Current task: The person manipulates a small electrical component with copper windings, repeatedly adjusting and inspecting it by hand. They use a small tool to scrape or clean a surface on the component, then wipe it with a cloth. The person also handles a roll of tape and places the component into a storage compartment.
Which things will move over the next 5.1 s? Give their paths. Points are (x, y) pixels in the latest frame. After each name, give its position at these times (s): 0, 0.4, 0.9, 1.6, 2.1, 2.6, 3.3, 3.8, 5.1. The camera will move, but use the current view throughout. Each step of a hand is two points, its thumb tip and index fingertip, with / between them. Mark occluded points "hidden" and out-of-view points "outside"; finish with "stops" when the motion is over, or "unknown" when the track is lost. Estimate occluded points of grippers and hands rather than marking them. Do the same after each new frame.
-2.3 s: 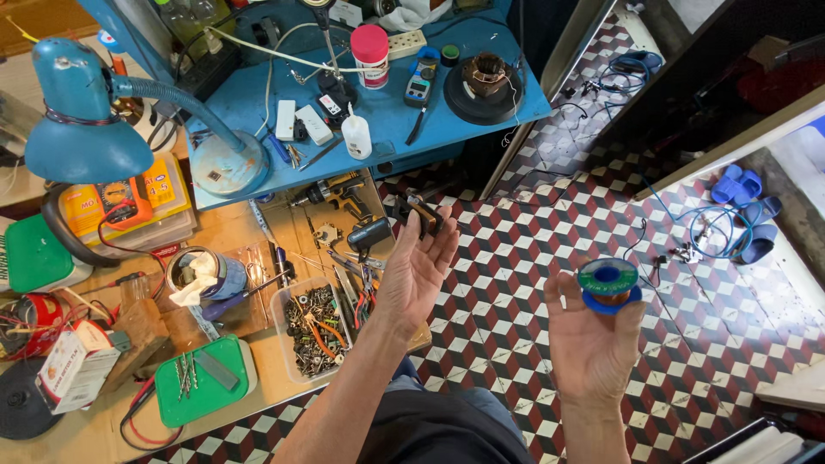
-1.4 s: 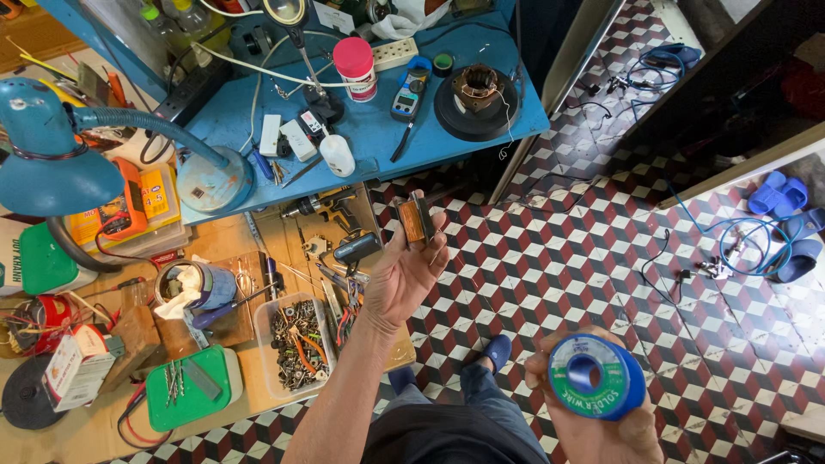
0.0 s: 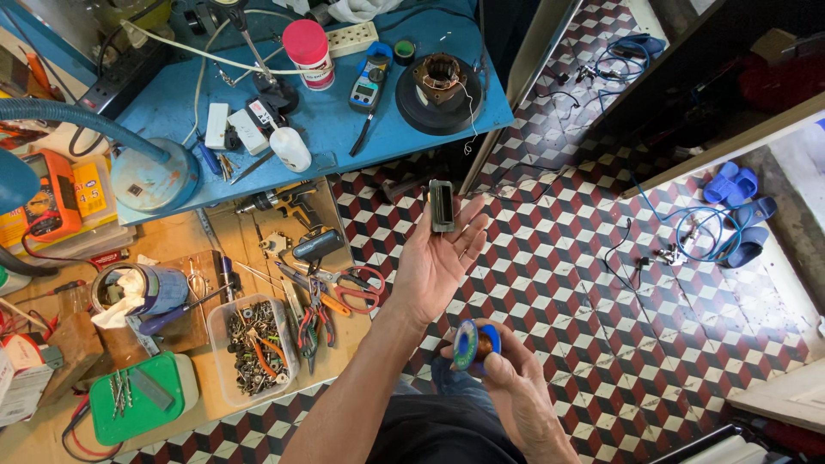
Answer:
small black bobbin with copper windings: (441, 206) (443, 264) (449, 275) (473, 248) (491, 218) (501, 209) (572, 164) (537, 134) outside
blue solder spool with green label: (474, 347) (584, 284) (600, 239) (555, 210) (577, 164) (602, 113) (585, 172) (563, 178) outside
left hand: (425, 206)/(455, 204) (434, 249)/(466, 264) (448, 272)/(458, 270) (481, 262)/(478, 237) (506, 232)/(493, 214) (523, 221)/(506, 198) (549, 191)/(575, 123) (554, 145)/(527, 95) outside
right hand: (496, 358)/(469, 331) (618, 287)/(580, 276) (634, 247)/(602, 232) (586, 217)/(546, 199) (614, 162)/(568, 151) (582, 146)/(612, 92) (584, 202)/(575, 142) (577, 210)/(550, 150) outside

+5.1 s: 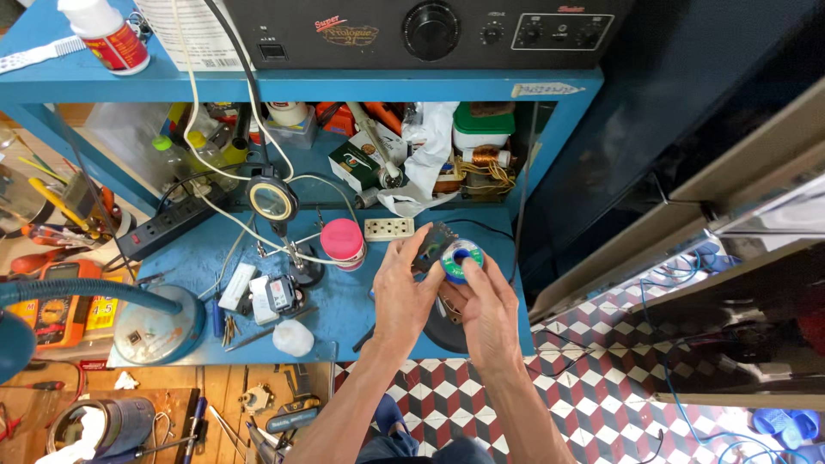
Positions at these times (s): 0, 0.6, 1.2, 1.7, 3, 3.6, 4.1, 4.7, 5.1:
small black bobbin with copper windings: (433, 246) (413, 227) (433, 229) (479, 192) (473, 181) (474, 180) (471, 184) (481, 190) (481, 190)
blue solder spool with green label: (462, 260) (447, 232) (449, 246) hidden hidden hidden (472, 204) (479, 207) (479, 207)
left hand: (438, 263)/(427, 227) (425, 238)/(412, 213) (440, 241)/(434, 215) (476, 208)/(484, 183) (470, 195)/(468, 171) (468, 193)/(470, 174) (463, 195)/(464, 174) (451, 193)/(452, 176) (379, 299)/(408, 312)
right hand: (476, 263)/(458, 247) (441, 236)/(443, 222) (460, 235)/(446, 230) (497, 197)/(480, 201) (478, 195)/(475, 196) (477, 196)/(475, 195) (469, 215)/(476, 204) (521, 288)/(526, 274) (465, 349)/(464, 351)

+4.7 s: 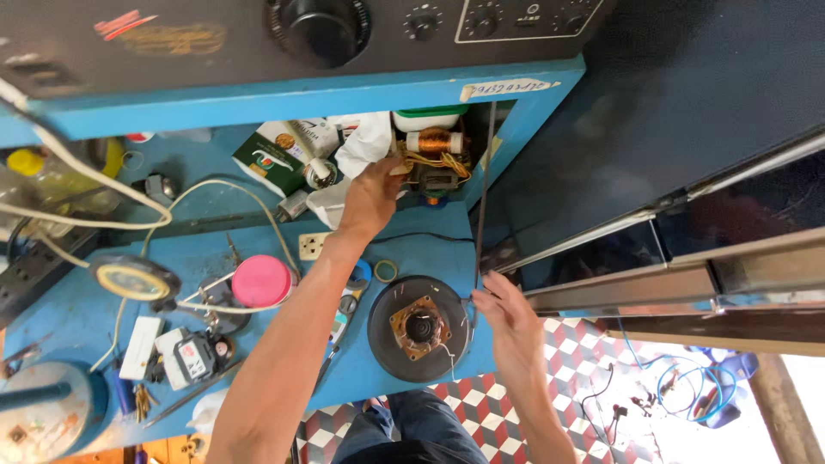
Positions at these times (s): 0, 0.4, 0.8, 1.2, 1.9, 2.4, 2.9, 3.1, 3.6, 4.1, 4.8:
left hand: (399, 178)/(399, 157) (315, 341)/(356, 346) outside outside outside outside outside outside outside outside outside
right hand: (487, 296)/(492, 274) (425, 383)/(426, 381) outside/(328, 443) outside outside outside outside outside outside outside outside

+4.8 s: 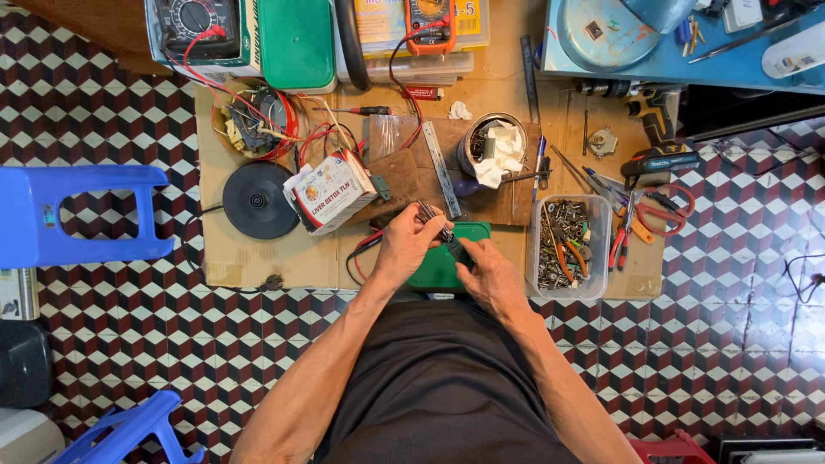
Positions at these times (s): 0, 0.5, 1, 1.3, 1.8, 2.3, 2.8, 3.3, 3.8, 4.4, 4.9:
bunch of small drill bits: (431, 217) (438, 208) (437, 199) (438, 202) (433, 227) (442, 244) (434, 238) (443, 239) (437, 239) (441, 246) hidden
flat grey-green drill bit case: (458, 251) (462, 238) (458, 236) (455, 236) (448, 252) (445, 258) (449, 256) (449, 248) (430, 249) (437, 250) (427, 266)
left hand: (440, 218)/(442, 219) (454, 214)/(452, 214) (454, 210)/(456, 199) (455, 213)/(461, 205) (451, 236)/(451, 229) (450, 255)/(451, 232) (444, 244)/(440, 231) (442, 255)/(442, 230) (437, 250)/(441, 229) (443, 254)/(448, 231) (429, 269)/(435, 248)
right hand: (458, 268)/(460, 239) (461, 256)/(469, 228) (458, 259)/(466, 226) (455, 259)/(463, 226) (449, 262)/(457, 238) (446, 257)/(450, 242) (443, 263)/(451, 235) (450, 254)/(450, 233) (459, 264)/(455, 241) (452, 245)/(454, 234) (483, 228)/(485, 222)

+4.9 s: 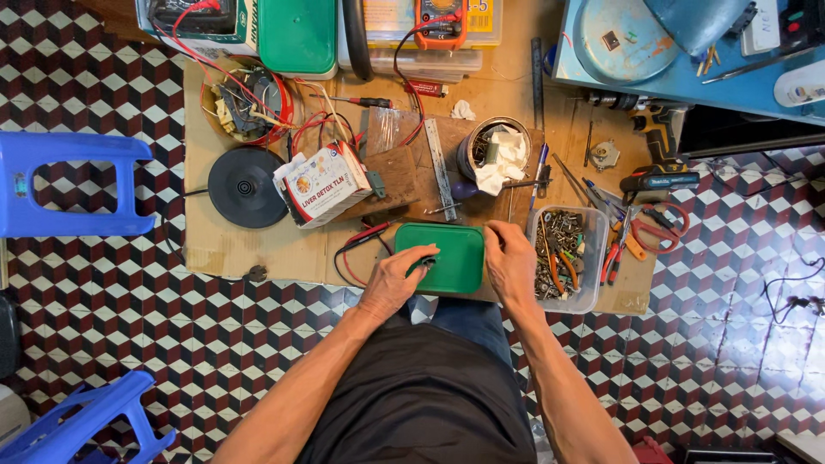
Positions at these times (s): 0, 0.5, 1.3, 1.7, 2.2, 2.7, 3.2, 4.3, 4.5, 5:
flat grey-green drill bit case: (423, 262) (410, 253) (411, 251) (411, 256) (411, 263) (401, 253) (367, 240) (464, 195) (503, 196) (550, 172)
single thin drill bit: (442, 208) (438, 222) (431, 246) (421, 250) hidden hidden hidden hidden hidden hidden
left hand: (426, 268)/(435, 247) (417, 257)/(421, 235) (417, 256)/(418, 238) (416, 261)/(419, 241) (418, 264)/(423, 243) (407, 253)/(412, 229) (375, 244)/(372, 228) (472, 209)/(483, 191) (511, 210)/(524, 187) (550, 186)/(571, 157)
right hand: (486, 230)/(487, 224) (431, 206)/(434, 204) (437, 255)/(436, 250) (423, 255)/(427, 252) (420, 267)/(422, 257) (406, 249)/(412, 240) (406, 150)/(419, 151) (509, 173)/(522, 149) (553, 180)/(568, 159) (579, 179)/(593, 155)

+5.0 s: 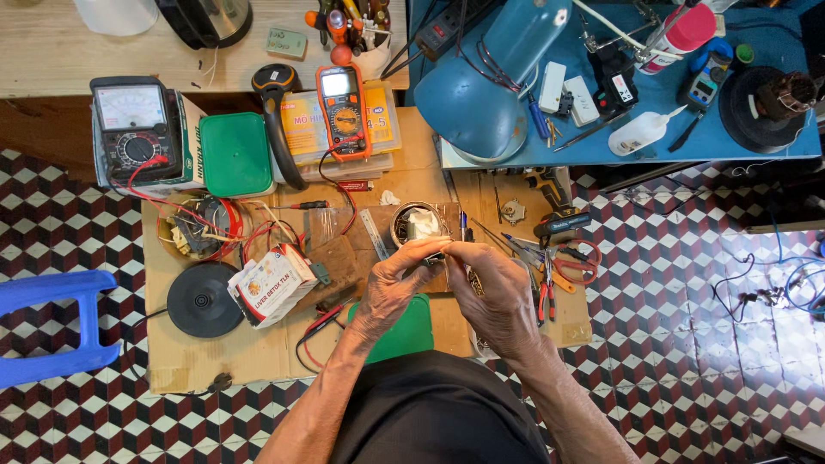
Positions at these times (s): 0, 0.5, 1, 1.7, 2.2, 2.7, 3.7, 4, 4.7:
bunch of small drill bits: hidden (453, 235) (499, 229) (578, 218) (493, 245) (470, 234) hidden hidden hidden
flat grey-green drill bit case: (434, 258) (444, 247) (459, 250) (441, 275) (438, 257) (423, 245) (416, 211) (405, 217) (412, 216)
left hand: (438, 268)/(447, 244) (449, 260)/(457, 238) (455, 258)/(464, 267) (439, 284)/(445, 296) (436, 266)/(453, 250) (416, 256)/(432, 238) (428, 216)/(427, 204) (421, 216)/(423, 205) (425, 222)/(424, 208)
right hand: (451, 262)/(452, 246) (465, 244)/(462, 217) (476, 231)/(476, 233) (606, 194)/(591, 214) (515, 237)/(506, 238) (498, 235)/(493, 233) (455, 202)/(451, 192) (424, 212)/(426, 191) (441, 199)/(440, 186)

